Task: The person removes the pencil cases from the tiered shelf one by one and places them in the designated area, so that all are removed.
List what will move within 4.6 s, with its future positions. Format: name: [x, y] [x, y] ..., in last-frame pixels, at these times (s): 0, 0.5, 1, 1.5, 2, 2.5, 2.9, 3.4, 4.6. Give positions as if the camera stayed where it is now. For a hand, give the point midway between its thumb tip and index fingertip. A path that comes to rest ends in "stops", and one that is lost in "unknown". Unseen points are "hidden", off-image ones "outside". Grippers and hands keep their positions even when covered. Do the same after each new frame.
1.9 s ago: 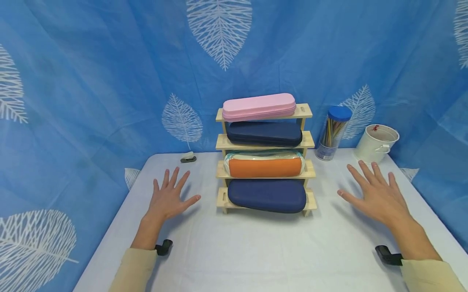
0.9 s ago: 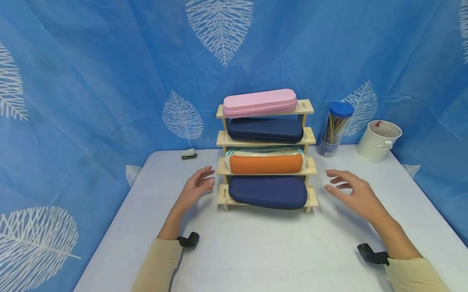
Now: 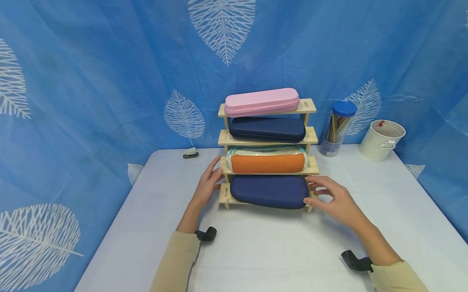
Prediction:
navy blue oval hard pencil case: [269, 191] [269, 191] [270, 191] [269, 192] [272, 194] [280, 197] [288, 200] [298, 201] [323, 203]
right hand: [308, 189] [300, 198] [296, 200] [295, 201] [297, 203] [307, 206] [317, 209] [328, 210] [355, 212]

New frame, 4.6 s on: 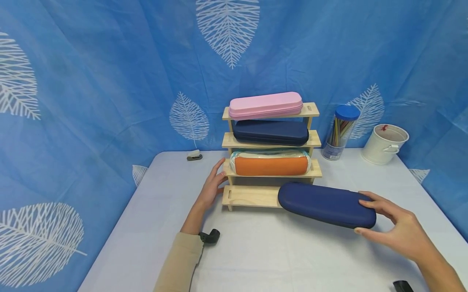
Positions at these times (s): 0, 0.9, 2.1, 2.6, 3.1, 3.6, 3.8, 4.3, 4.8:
navy blue oval hard pencil case: [326, 205] [346, 209] [367, 198] [368, 188] [367, 184] [367, 183] [367, 182] [371, 181] [372, 180]
right hand: [359, 215] [381, 220] [408, 209] [406, 201] [400, 197] [401, 195] [402, 194] [406, 192] [406, 192]

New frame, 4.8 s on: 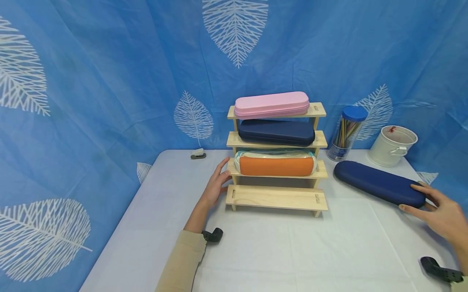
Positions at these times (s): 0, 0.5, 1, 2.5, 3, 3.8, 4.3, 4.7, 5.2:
right hand: [413, 195] [411, 195] [410, 190] [373, 176] [364, 175] [345, 175] [335, 174] [328, 172] [321, 169]

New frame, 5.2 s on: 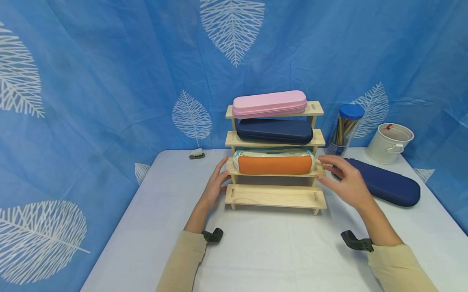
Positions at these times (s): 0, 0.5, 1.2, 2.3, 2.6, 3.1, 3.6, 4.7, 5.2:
orange pencil pouch with clear top: [273, 162] [273, 162] [274, 163] [278, 165] [281, 167] [289, 168] [295, 170] [314, 172] [321, 173]
right hand: [320, 167] [312, 165] [308, 171] [313, 172] [317, 174] [327, 176] [333, 178] [355, 184] [363, 185]

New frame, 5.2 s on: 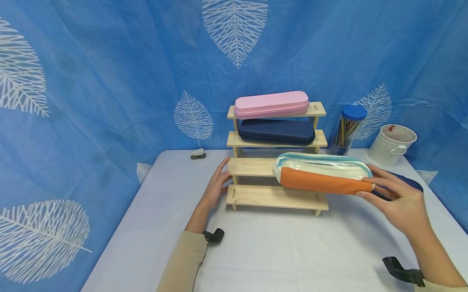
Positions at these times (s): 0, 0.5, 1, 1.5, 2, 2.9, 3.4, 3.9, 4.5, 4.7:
orange pencil pouch with clear top: [323, 174] [330, 175] [340, 176] [352, 178] [364, 182] [382, 191] [384, 196] [377, 201] [376, 205] [376, 206]
right hand: [365, 187] [373, 187] [383, 189] [399, 194] [413, 200] [432, 210] [431, 216] [420, 225] [418, 233] [417, 235]

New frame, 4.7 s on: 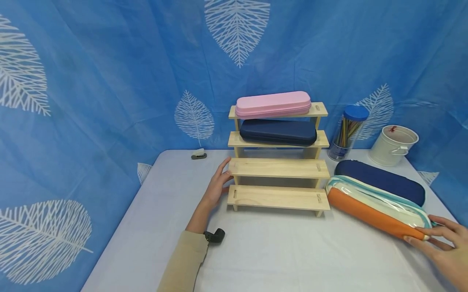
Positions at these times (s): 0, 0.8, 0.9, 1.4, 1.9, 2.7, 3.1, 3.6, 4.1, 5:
right hand: [418, 236] [417, 238] [417, 238] [414, 231] [409, 216] [382, 191] [372, 185] [360, 179] [349, 175] [327, 167]

